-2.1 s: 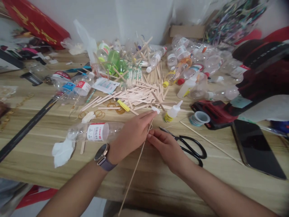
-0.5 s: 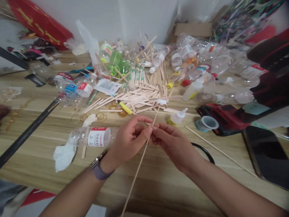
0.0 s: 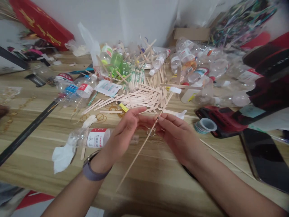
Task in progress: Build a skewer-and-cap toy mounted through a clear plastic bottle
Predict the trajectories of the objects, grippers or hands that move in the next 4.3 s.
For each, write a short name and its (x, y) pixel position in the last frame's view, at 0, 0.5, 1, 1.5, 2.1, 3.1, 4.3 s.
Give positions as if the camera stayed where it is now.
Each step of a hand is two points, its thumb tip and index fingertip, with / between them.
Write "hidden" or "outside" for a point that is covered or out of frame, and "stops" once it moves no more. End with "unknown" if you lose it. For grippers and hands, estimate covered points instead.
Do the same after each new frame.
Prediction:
wooden skewer with white cap, stick propeller and rubber band: (156, 122) (157, 103) (162, 99) (149, 116) (146, 126) stops
clear capless plastic bottle with red-and-white label: (97, 139) (97, 139) (97, 129) (114, 122) stops
left hand: (136, 117)/(146, 111) (107, 112)/(137, 112) (106, 106)/(124, 104) (141, 137)/(145, 130) (140, 117)/(141, 108) (145, 129)/(150, 123) (145, 129)/(149, 122)
right hand: (157, 118)/(157, 123) (159, 99)/(158, 104) (162, 98)/(160, 99) (150, 110)/(150, 115) (144, 126)/(145, 134) (146, 124)/(145, 130) (147, 123)/(148, 131)

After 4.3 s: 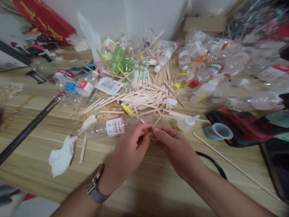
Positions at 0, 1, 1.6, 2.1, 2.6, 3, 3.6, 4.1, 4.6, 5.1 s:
left hand: (148, 135)/(153, 127) (150, 132)/(153, 127) (150, 136)/(154, 129) (148, 136)/(154, 131) (147, 136)/(152, 131) (147, 136)/(152, 133) (149, 139)/(154, 133) stops
right hand: (151, 129)/(151, 137) (151, 131)/(151, 134) (152, 131)/(152, 130) (152, 133)/(152, 134) (154, 129)/(152, 129) (153, 131)/(152, 131) (153, 133)/(150, 133) (152, 133)/(154, 136) (153, 132)/(154, 134) (152, 132)/(151, 133)

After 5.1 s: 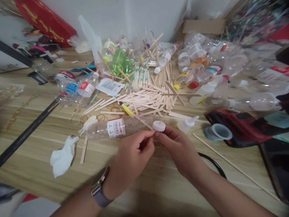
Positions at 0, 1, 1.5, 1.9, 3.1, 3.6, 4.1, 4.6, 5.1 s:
white glue bottle with yellow label: (185, 125) (185, 125) (185, 125) (184, 126) (203, 144) (202, 157) (202, 158) (197, 158) (195, 160)
left hand: (150, 139)/(156, 134) (150, 141)/(157, 138) (150, 143)/(155, 139) (149, 140)/(154, 136) (150, 142)/(155, 137) (152, 145)/(157, 140) stops
right hand: (153, 133)/(151, 133) (170, 145)/(161, 132) (216, 135)/(214, 156) (177, 131)/(185, 128) (196, 143)/(203, 135) (190, 152)/(202, 144) (190, 155)/(202, 146) (188, 155)/(195, 145) (186, 158)/(195, 148)

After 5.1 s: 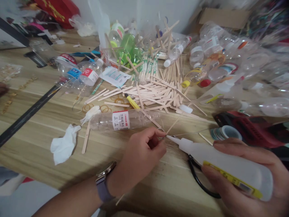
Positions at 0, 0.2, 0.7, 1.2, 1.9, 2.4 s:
white glue bottle with yellow label: (227, 166) (226, 165) (227, 165) (232, 161) (225, 161) (221, 162)
left hand: (162, 143)/(166, 138) (163, 145)/(167, 140) (166, 145)/(167, 138) (169, 144)/(168, 139) (167, 141)/(164, 138) (164, 144)/(163, 137)
right hand: (201, 159)/(214, 150) (202, 157)/(214, 149) (204, 159)/(214, 150) (207, 154)/(214, 145) unknown

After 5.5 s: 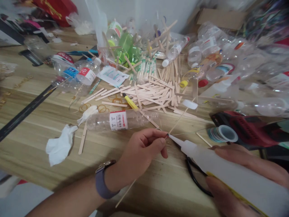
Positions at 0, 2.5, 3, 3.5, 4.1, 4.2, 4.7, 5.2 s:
wooden skewer with white cap, stick propeller and rubber band: (168, 135) (167, 140) (168, 143) (169, 141) stops
left hand: (167, 139)/(170, 138) (166, 143)/(170, 141) (167, 147)/(170, 145) (167, 148)/(170, 147) (166, 147)/(170, 146) stops

